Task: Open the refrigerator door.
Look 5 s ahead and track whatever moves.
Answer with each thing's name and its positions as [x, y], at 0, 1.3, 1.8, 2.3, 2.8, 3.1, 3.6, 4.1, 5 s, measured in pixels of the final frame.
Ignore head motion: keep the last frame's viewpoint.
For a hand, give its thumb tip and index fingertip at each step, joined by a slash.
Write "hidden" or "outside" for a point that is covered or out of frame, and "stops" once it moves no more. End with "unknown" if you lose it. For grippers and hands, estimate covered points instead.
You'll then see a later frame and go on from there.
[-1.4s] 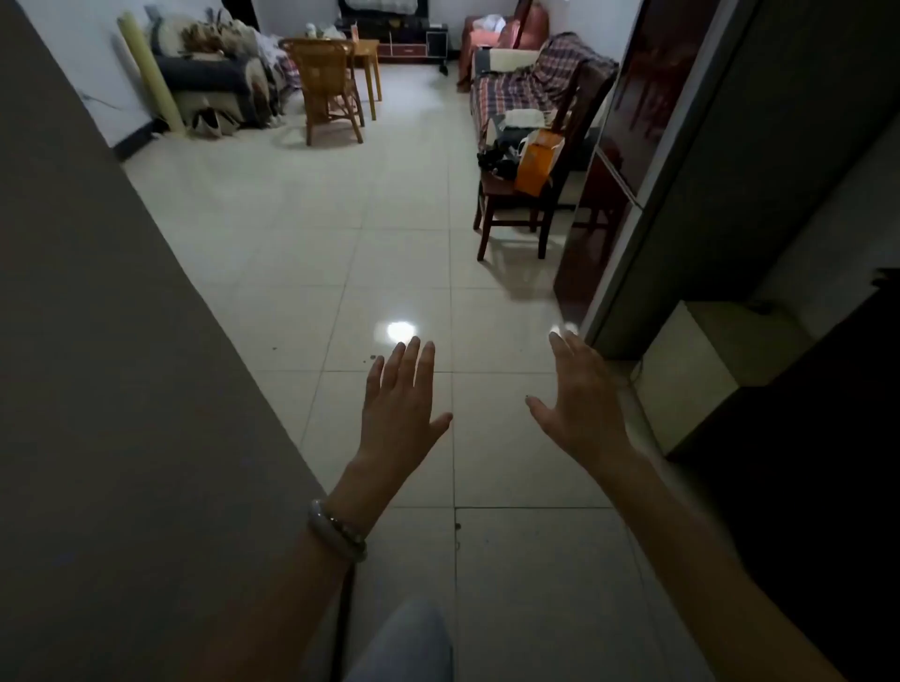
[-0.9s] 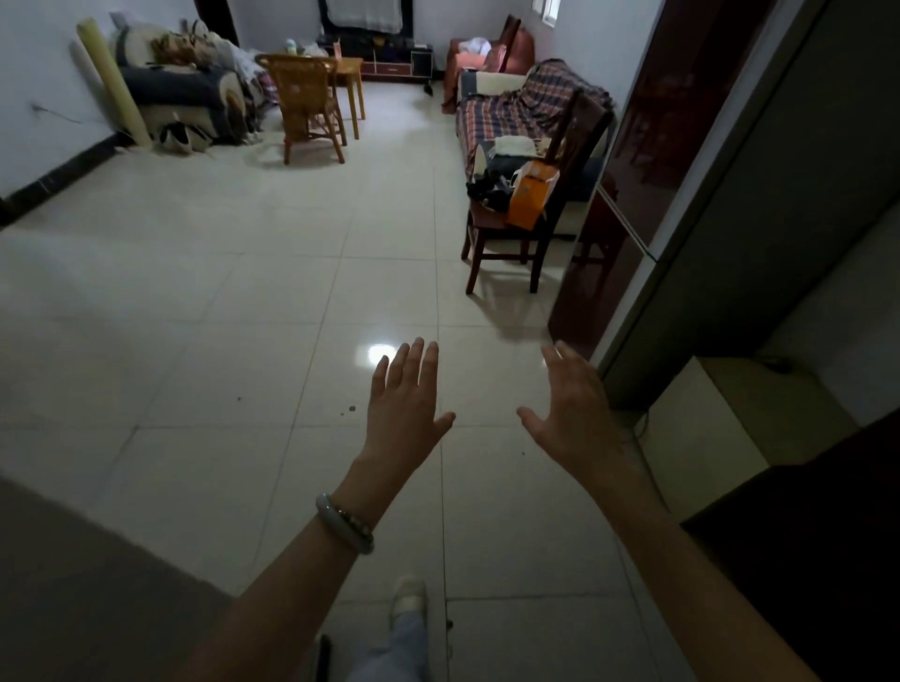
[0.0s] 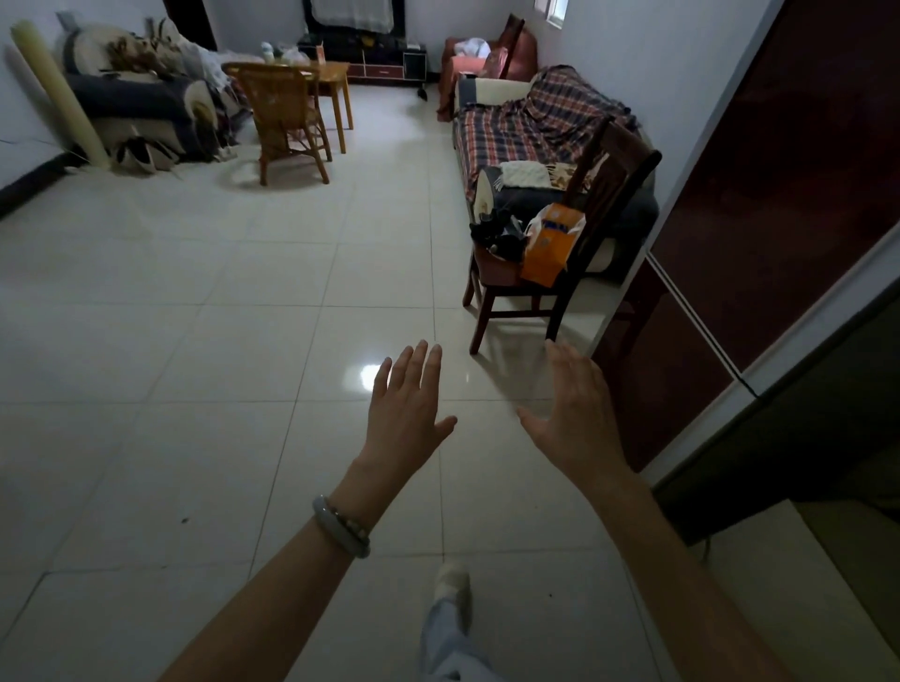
dark red upper refrigerator door: [787, 183] [787, 183] [787, 183] [787, 183] [787, 183] outside outside [852, 86] [771, 95]
left hand: [459, 408]/[433, 337] [544, 196]/[555, 158] [584, 189]/[597, 155] [674, 125]/[687, 85] [725, 104]/[721, 82] [736, 103]/[732, 102] [730, 101]/[725, 100] [653, 100]/[669, 97] [532, 166]/[578, 111]
right hand: [517, 411]/[548, 343] [560, 197]/[592, 172] [589, 193]/[626, 168] [687, 131]/[729, 90] [733, 118]/[771, 75] [726, 135]/[763, 89] [721, 136]/[754, 85] [670, 124]/[704, 87] [548, 148]/[587, 120]

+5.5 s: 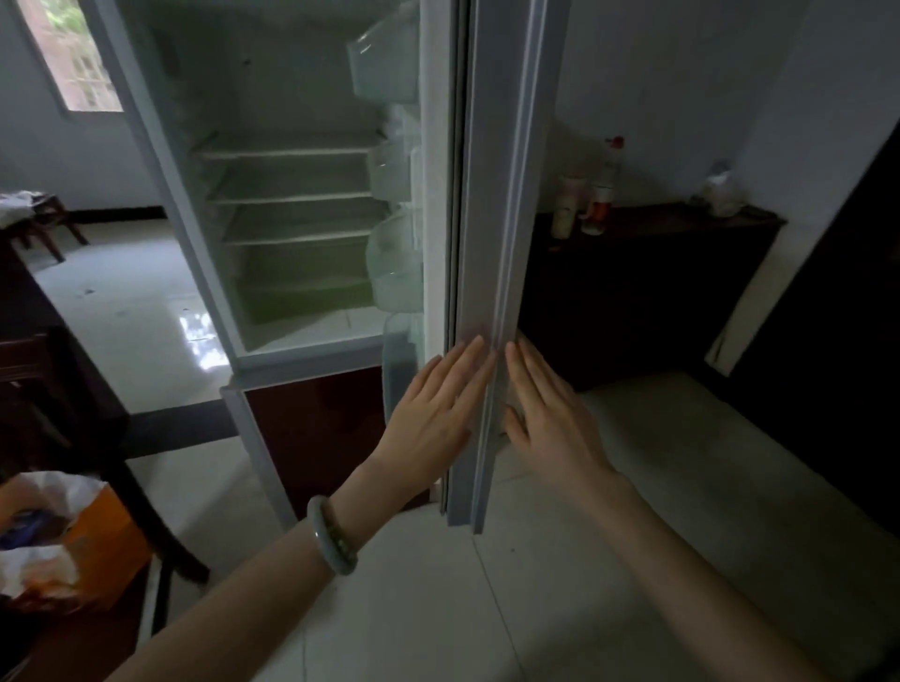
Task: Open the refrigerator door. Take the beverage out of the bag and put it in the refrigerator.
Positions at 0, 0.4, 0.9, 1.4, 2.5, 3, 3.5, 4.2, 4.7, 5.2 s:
dark red upper refrigerator door: [471, 211] [509, 209] [545, 193] [515, 226] stops
orange and white bag: [63, 546] [63, 546] [63, 546] [63, 546] [63, 546] [63, 546] [63, 546] [63, 546] [30, 517] [44, 522]
left hand: [463, 436]/[484, 355] [447, 443]/[442, 399] [460, 445]/[470, 402] [505, 419]/[504, 384] [543, 396]/[543, 353] [429, 407]/[406, 385] [200, 537]/[143, 529] outside outside [22, 496]/[22, 503]
right hand: [504, 410]/[513, 345] [578, 383]/[626, 320] [554, 421]/[561, 377] [556, 433]/[558, 393] [598, 395]/[591, 361] [458, 389]/[440, 367] [238, 495]/[199, 462] [29, 526]/outside outside [28, 474]/[29, 462]

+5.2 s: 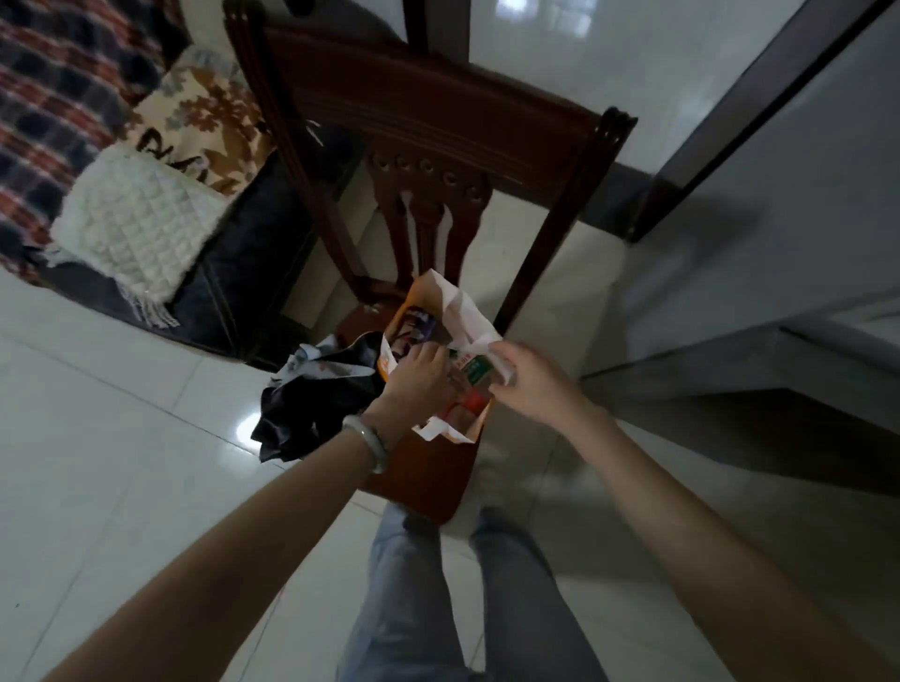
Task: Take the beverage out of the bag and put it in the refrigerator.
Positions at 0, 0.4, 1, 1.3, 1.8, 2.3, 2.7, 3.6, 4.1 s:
orange and white bag: [447, 359] [443, 372] [444, 380] [438, 390] stops
blue beverage can: [413, 330] [411, 321] [438, 336] [409, 316] [489, 300] outside outside outside outside
red-capped water bottle with blue picture label: hidden hidden hidden [445, 365] [554, 405] outside outside hidden outside
left hand: [463, 377]/[450, 358] [430, 341]/[412, 305] [439, 360]/[425, 305] [418, 349]/[398, 295] [486, 365]/[480, 261] outside outside unknown
right hand: [491, 380]/[486, 344] [457, 379]/[457, 350] [440, 397]/[448, 396] [426, 361]/[449, 331] [573, 427]/[608, 424] outside outside unknown

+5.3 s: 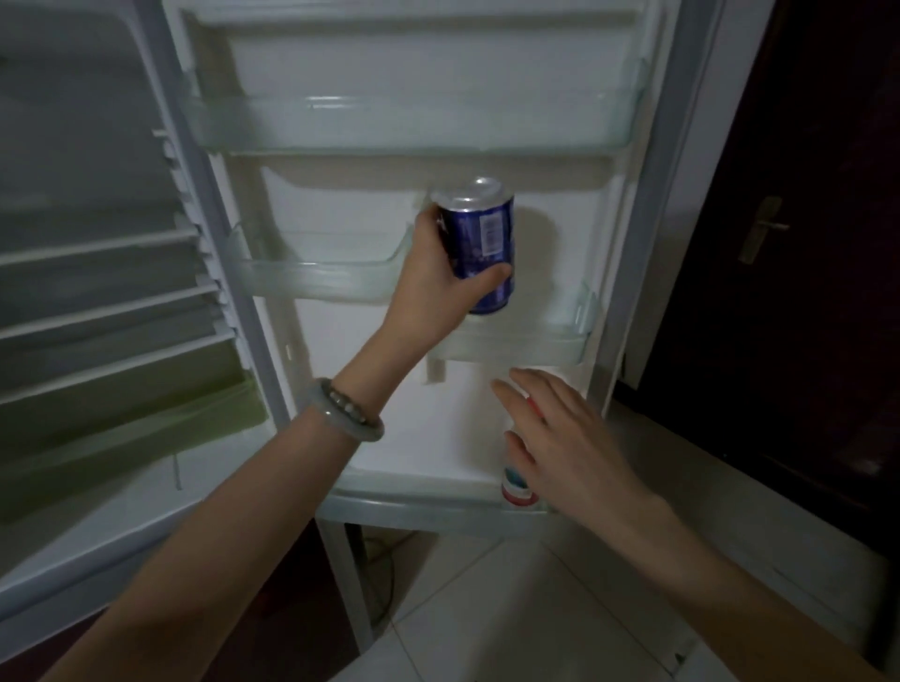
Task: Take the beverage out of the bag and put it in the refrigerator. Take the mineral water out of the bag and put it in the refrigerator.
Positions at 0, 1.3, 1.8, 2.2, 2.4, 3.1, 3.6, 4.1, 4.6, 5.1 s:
blue beverage can: [477, 246] [516, 312] hidden hidden hidden hidden hidden hidden hidden hidden
left hand: [499, 275]/[451, 219] [266, 559]/[247, 513] outside outside outside outside outside outside outside outside
right hand: [518, 431]/[504, 384] [356, 517]/[347, 477] outside outside outside outside outside outside outside outside

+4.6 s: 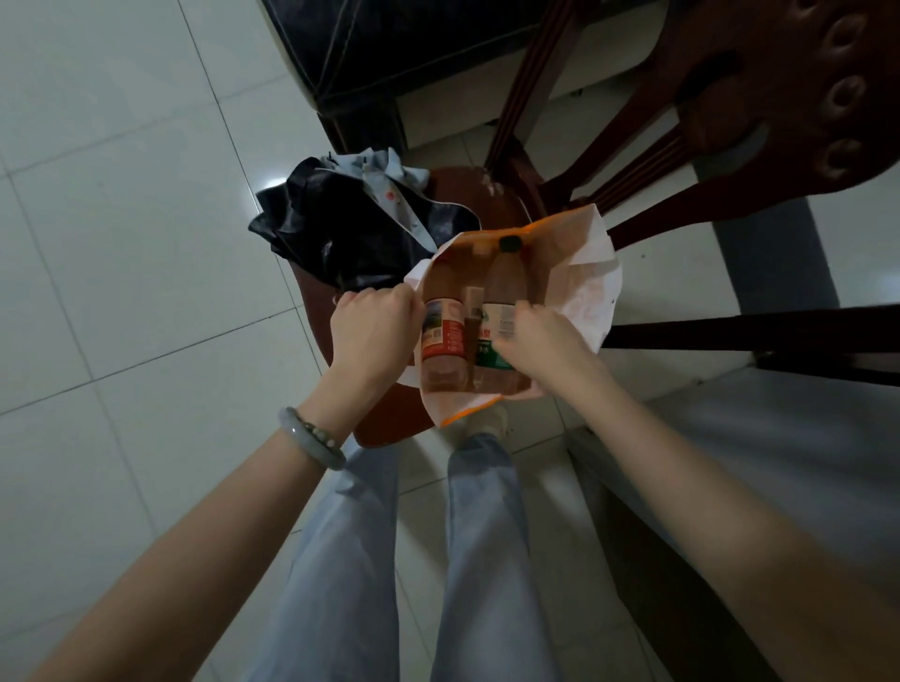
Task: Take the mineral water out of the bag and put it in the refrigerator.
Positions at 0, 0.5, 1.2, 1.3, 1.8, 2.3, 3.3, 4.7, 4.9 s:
orange and white bag: [513, 309] [505, 314] [477, 336] stops
green-capped water bottle: [499, 318] [484, 305] [633, 286] [648, 288] [651, 274] [893, 371] hidden hidden hidden
red-capped water bottle with red label: [444, 328] [444, 328] [444, 328] [444, 328] [439, 321] [466, 373] hidden hidden hidden
left hand: [411, 292]/[397, 324] [412, 291]/[396, 322] [503, 336]/[494, 310] [479, 343]/[454, 313] [460, 327]/[427, 300] [473, 365]/[442, 354] unknown
right hand: [496, 330]/[513, 317] [473, 325]/[530, 291] [523, 311]/[594, 237] [527, 312]/[600, 239] [526, 314]/[590, 242] [569, 329]/[677, 228] unknown

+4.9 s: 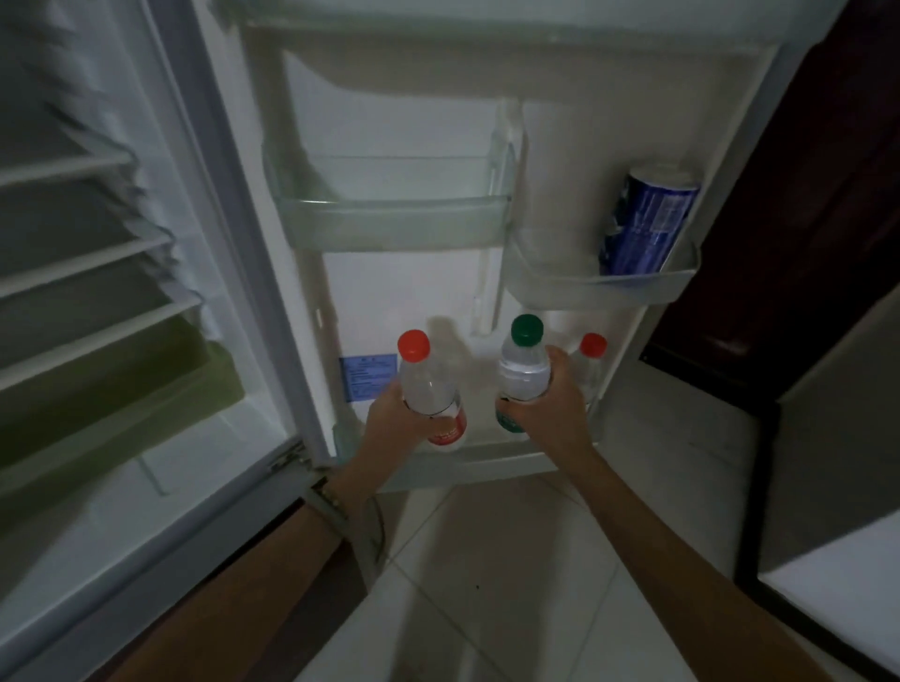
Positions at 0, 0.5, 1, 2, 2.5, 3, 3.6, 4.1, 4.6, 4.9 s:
green-capped water bottle: [522, 375] [526, 388] [521, 390] [530, 403] hidden hidden hidden hidden hidden hidden
red-capped water bottle with red label: [430, 389] [476, 397] [479, 394] [479, 411] hidden hidden hidden hidden hidden hidden
left hand: [457, 420]/[433, 375] [487, 418]/[464, 403] [489, 414]/[458, 405] outside outside unknown
right hand: [494, 401]/[531, 351] [503, 410]/[524, 384] [497, 412]/[512, 388] [403, 648]/[341, 592] outside unknown

